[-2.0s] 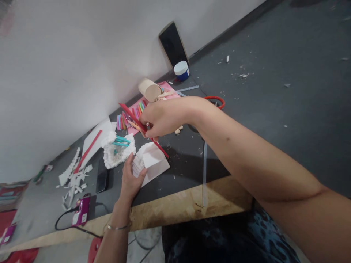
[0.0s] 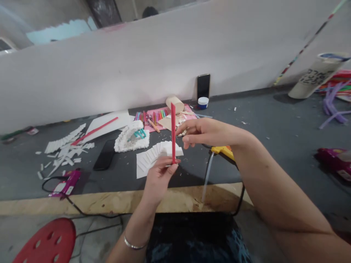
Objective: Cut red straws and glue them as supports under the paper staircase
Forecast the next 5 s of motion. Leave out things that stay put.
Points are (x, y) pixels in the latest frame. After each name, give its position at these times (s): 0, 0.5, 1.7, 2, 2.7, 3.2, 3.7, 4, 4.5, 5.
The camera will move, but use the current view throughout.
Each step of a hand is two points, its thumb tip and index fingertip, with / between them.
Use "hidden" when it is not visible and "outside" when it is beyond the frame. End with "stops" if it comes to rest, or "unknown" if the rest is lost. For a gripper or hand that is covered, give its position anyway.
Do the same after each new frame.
long red straw: (173, 135) (154, 139) (131, 165) (133, 165) (137, 142) (140, 126) (128, 139) (130, 148) (133, 149) (134, 139)
white paper staircase on a card base: (155, 156) (155, 156) (159, 159) (160, 171) (166, 146) (165, 146) (161, 153) (161, 153) (161, 153) (164, 143)
left hand: (176, 165)/(177, 164) (160, 160)/(162, 159) (145, 180)/(146, 180) (146, 177)/(147, 174) unknown
right hand: (184, 140)/(177, 137) (185, 162)/(180, 146) (164, 141)/(166, 144) (170, 161)/(176, 164) (181, 144)/(181, 146) (180, 150)/(175, 149) (181, 146)/(176, 146) (177, 136)/(171, 133) (184, 145)/(179, 144) (182, 144)/(178, 139)

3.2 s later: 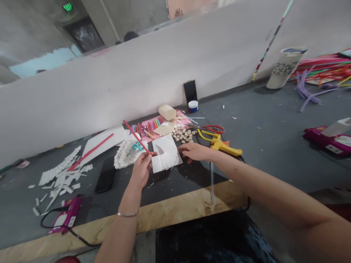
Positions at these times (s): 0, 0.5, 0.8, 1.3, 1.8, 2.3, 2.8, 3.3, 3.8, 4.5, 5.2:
long red straw: (138, 139) (129, 154) (132, 162) (136, 163) (135, 152) (136, 154) (125, 158) (145, 169) (135, 165) (145, 159) (136, 151)
white paper staircase on a card base: (166, 153) (164, 162) (164, 162) (164, 162) (165, 151) (166, 151) (168, 151) (166, 150) (166, 151) (167, 151) (179, 163)
left hand: (151, 154)/(151, 155) (143, 164)/(143, 165) (143, 173)/(144, 174) (147, 172)/(148, 173) (147, 160)/(148, 160) (147, 162)/(148, 163) (149, 167)/(148, 166) (163, 172)/(162, 169) (158, 172)/(157, 169) (156, 168)/(156, 168) (143, 171)/(143, 171)
right hand: (182, 155)/(177, 155) (182, 151)/(177, 151) (176, 142)/(169, 140) (184, 150)/(179, 149) (183, 148)/(178, 144) (184, 151)/(178, 146) (187, 151)/(183, 148) (177, 158)/(179, 148) (176, 158)/(180, 154) (181, 160)/(182, 154) (190, 152)/(185, 148)

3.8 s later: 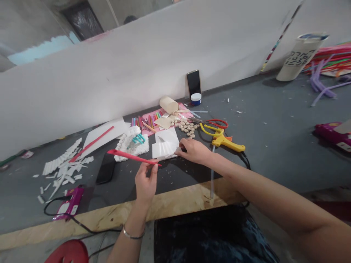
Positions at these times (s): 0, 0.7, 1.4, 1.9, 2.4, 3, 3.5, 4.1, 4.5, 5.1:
long red straw: (134, 158) (144, 152) (135, 144) (154, 153) (150, 153) (148, 151) (149, 152) (154, 155) (145, 154) (157, 148)
white paper staircase on a card base: (166, 145) (167, 145) (179, 158) (177, 165) (171, 158) (166, 156) (166, 156) (167, 160) (168, 160) (170, 159)
left hand: (158, 165)/(156, 162) (155, 162)/(155, 161) (143, 164)/(142, 165) (158, 168)/(160, 171) (155, 165)/(158, 166) (154, 165)/(158, 166) (154, 164)/(159, 166) (153, 170)/(153, 175) (142, 172)/(146, 171) (158, 167)/(162, 171)
right hand: (176, 152)/(181, 148) (181, 154)/(182, 148) (190, 147)/(185, 142) (180, 140)/(176, 139) (185, 126)/(182, 132) (182, 122)/(179, 128) (182, 123)/(179, 129) (181, 131)/(182, 136) unknown

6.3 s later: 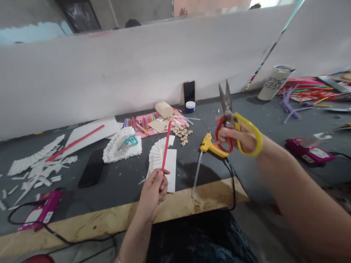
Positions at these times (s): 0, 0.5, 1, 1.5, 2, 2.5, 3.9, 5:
long red straw: (166, 150) (173, 148) (180, 152) (179, 151) (171, 132) (163, 136) stops
scissors with red and yellow handles: (233, 124) (214, 184) (211, 185) (209, 177) (209, 161) (219, 162) (217, 164) (206, 153)
left hand: (165, 170)/(168, 175) (171, 171)/(176, 176) (176, 171)/(178, 179) (179, 166)/(180, 171) (172, 153)/(173, 154) (169, 150)/(170, 152) (167, 150)/(166, 153) (166, 150)/(167, 152)
right hand: (223, 130)/(218, 122) (208, 198)/(213, 190) (202, 197)/(212, 193) (199, 188)/(206, 182) (197, 171)/(204, 160) (204, 172)/(213, 167) (202, 175)/(210, 169) (189, 166)/(199, 158)

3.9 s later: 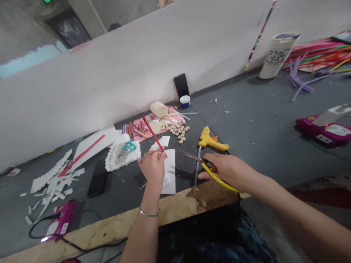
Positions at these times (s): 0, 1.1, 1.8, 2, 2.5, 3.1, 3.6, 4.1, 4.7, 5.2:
long red straw: (155, 137) (157, 136) (160, 135) (162, 134) (170, 123) (186, 126) (192, 126) (193, 122) (191, 116) (195, 116)
scissors with red and yellow handles: (206, 165) (191, 157) (194, 158) (196, 159) (203, 164) (207, 169) (208, 164) (206, 156) (205, 147) (206, 145)
left hand: (163, 152)/(163, 155) (162, 153)/(164, 154) (165, 154)/(165, 156) (166, 155)/(166, 156) (168, 152)/(171, 153) (173, 156)/(174, 165) (178, 151)/(180, 154) (180, 144)/(181, 152) (181, 139)/(181, 148) (184, 136)/(183, 146)
right hand: (199, 174)/(209, 167) (185, 167)/(196, 157) (188, 170)/(199, 158) (190, 171)/(201, 159) (193, 175)/(200, 167) (198, 185)/(206, 173) (200, 174)/(202, 170) (197, 161)/(206, 164) (195, 153)/(203, 156) (195, 148)/(202, 152)

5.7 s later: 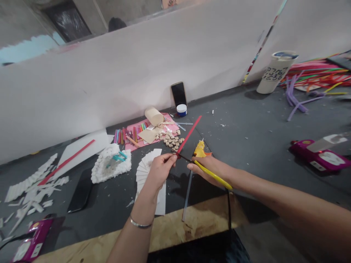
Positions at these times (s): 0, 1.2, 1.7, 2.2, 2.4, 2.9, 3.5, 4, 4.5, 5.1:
long red straw: (188, 137) (184, 136) (186, 136) (143, 149) stops
scissors with red and yellow handles: (200, 165) (195, 164) (196, 163) (199, 159) (208, 154) (221, 152) (224, 157) stops
short red straw piece: hidden hidden hidden (177, 157) (171, 169) (162, 177) (168, 169) (162, 165) (160, 170) (151, 193)
left hand: (178, 155)/(176, 165) (175, 155)/(173, 166) (177, 156)/(176, 167) (179, 158)/(180, 160) (170, 160)/(172, 161) (158, 175)/(160, 175) (151, 171)/(144, 158) (152, 169)/(146, 157) (144, 171)/(145, 161) (150, 196)/(154, 197)
right hand: (187, 165)/(196, 172) (182, 166)/(190, 168) (183, 166)/(191, 167) (186, 163)/(193, 162) (198, 158)/(204, 154) (214, 156)/(210, 148) (164, 171)/(164, 171) (162, 169)/(160, 168) (159, 175)/(159, 176) (152, 201)/(157, 204)

